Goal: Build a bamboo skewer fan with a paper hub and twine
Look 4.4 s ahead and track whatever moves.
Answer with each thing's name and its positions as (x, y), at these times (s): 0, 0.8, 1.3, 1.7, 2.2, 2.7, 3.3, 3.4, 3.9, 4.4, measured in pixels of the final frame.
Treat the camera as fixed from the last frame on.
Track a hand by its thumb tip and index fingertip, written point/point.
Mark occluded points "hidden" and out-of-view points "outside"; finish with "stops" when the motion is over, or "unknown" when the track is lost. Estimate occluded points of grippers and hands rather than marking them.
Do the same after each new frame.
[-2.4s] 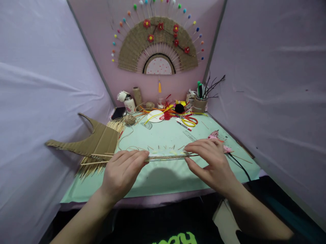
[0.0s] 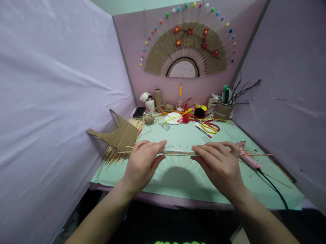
bamboo skewer fan with pale blue paper hub: (178, 150) (178, 144) (177, 141) (174, 140) (174, 141) (175, 143) stops
left hand: (163, 155)/(167, 143) (171, 152)/(174, 148) (167, 144)/(169, 140) (167, 144)/(168, 140) (169, 145)/(171, 141) (171, 145)/(174, 139) (172, 143)/(180, 140) (171, 143)/(180, 140) (169, 141)/(181, 141) (168, 142)/(175, 140)
right hand: (195, 153)/(193, 149) (189, 151)/(188, 147) (185, 155)/(192, 145) (177, 147)/(178, 138) (176, 148)/(176, 141) (174, 149)/(177, 141) stops

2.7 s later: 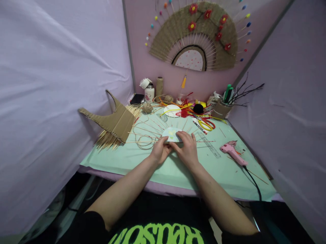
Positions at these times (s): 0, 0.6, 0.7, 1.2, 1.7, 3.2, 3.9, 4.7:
left hand: (169, 137)/(172, 131) (170, 135)/(178, 133) (169, 134)/(178, 133) (167, 132)/(180, 133) (166, 133)/(173, 131) (165, 134)/(168, 131) (166, 135)/(168, 131) (173, 136)/(173, 134)
right hand: (171, 141)/(175, 133) (171, 141)/(176, 133) (171, 141)/(176, 134) (171, 142)/(177, 133) (172, 142)/(176, 135) (175, 141)/(184, 130) (185, 138)/(188, 131) (183, 141)/(178, 135)

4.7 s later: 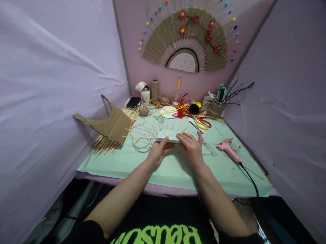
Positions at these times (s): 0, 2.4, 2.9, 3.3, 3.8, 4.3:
bamboo skewer fan with pale blue paper hub: (170, 136) (148, 138) (144, 145) (135, 148) (133, 147) (144, 148)
left hand: (169, 137)/(169, 135) (156, 124)/(164, 123) (154, 130)/(163, 126) (145, 132)/(153, 128) (144, 132)/(152, 129) (152, 137)/(152, 135)
right hand: (179, 141)/(174, 136) (153, 132)/(150, 127) (151, 138)/(150, 136) (163, 134)/(164, 136) (159, 132)/(157, 130) (178, 101)/(179, 100)

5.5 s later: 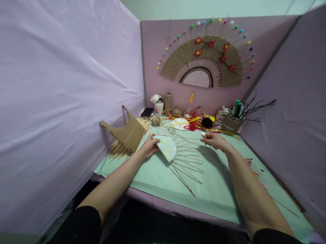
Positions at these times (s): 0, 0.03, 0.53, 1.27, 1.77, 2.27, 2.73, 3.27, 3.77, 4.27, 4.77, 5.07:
bamboo skewer fan with pale blue paper hub: (167, 147) (167, 147) (173, 159) (178, 163) (181, 166) stops
ball of jute twine: (156, 121) (156, 121) (156, 121) (156, 121) (156, 121) (165, 122) (177, 123) (175, 139) (175, 141) (178, 143) (178, 144) (174, 142)
left hand: (161, 140)/(156, 136) (161, 140)/(156, 136) (163, 147)/(161, 147) (163, 165)/(168, 166) (161, 131)/(159, 128) unknown
right hand: (198, 139)/(205, 142) (198, 140)/(205, 142) (200, 139)/(207, 142) (203, 147)/(204, 148) (201, 149)/(203, 149) (202, 143)/(201, 141) (193, 136)/(195, 117) (179, 144)/(182, 136) (181, 147)/(179, 140) (184, 145)/(183, 144) (185, 145)/(184, 141) (180, 148)/(179, 141)

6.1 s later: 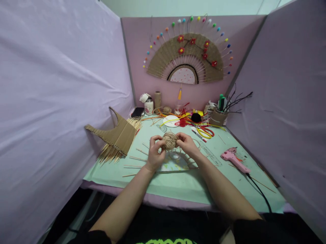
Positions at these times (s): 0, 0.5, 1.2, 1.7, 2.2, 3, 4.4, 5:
bamboo skewer fan with pale blue paper hub: (173, 162) (173, 162) (173, 162) (173, 162) (173, 162) (173, 162) (172, 146) (122, 112)
ball of jute twine: (170, 141) (170, 141) (167, 141) (150, 132) (148, 114) (146, 115) (146, 115) hidden
coil of jute twine with loose strand: hidden hidden hidden (189, 127) (196, 125) (201, 126) (192, 136) (204, 132)
left hand: (162, 149)/(166, 145) (164, 148)/(167, 149) (170, 147)/(167, 137) (152, 129)/(147, 130) (143, 109)/(148, 112) (169, 180)/(166, 173) (172, 145)/(165, 143) (124, 120)/(111, 117)
right hand: (176, 142)/(174, 140) (175, 138)/(175, 140) (175, 137)/(175, 139) (194, 125)/(194, 127) (202, 123)/(202, 122) (206, 126)/(206, 124) (194, 128)/(194, 131) (205, 128)/(209, 129)

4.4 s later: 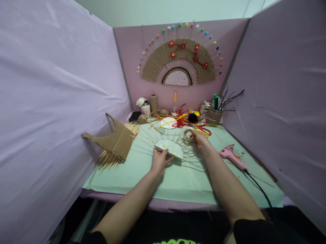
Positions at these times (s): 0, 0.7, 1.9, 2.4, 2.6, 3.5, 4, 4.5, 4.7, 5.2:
bamboo skewer fan with pale blue paper hub: (170, 148) (116, 119) (142, 124) (136, 121) (144, 122) (156, 131) (155, 131) (155, 130) (152, 129) (164, 133)
coil of jute twine with loose strand: (190, 136) (201, 132) (204, 135) stops
left hand: (169, 147)/(163, 146) (119, 126)/(106, 124) (138, 126)/(134, 121) (135, 126)/(128, 121) (144, 127)/(137, 121) (155, 137)/(150, 132) (154, 138)/(149, 135) (155, 136)/(150, 132) (152, 136)/(147, 132) (165, 137)/(161, 134)
right hand: (191, 129)/(191, 132) (202, 128)/(205, 129) (177, 148)/(176, 148) (198, 130)/(198, 131) (198, 137)/(199, 138) (180, 143)/(181, 140) (201, 124)/(203, 126) (206, 125)/(208, 124) (190, 143)/(189, 142) (169, 138)/(172, 136)

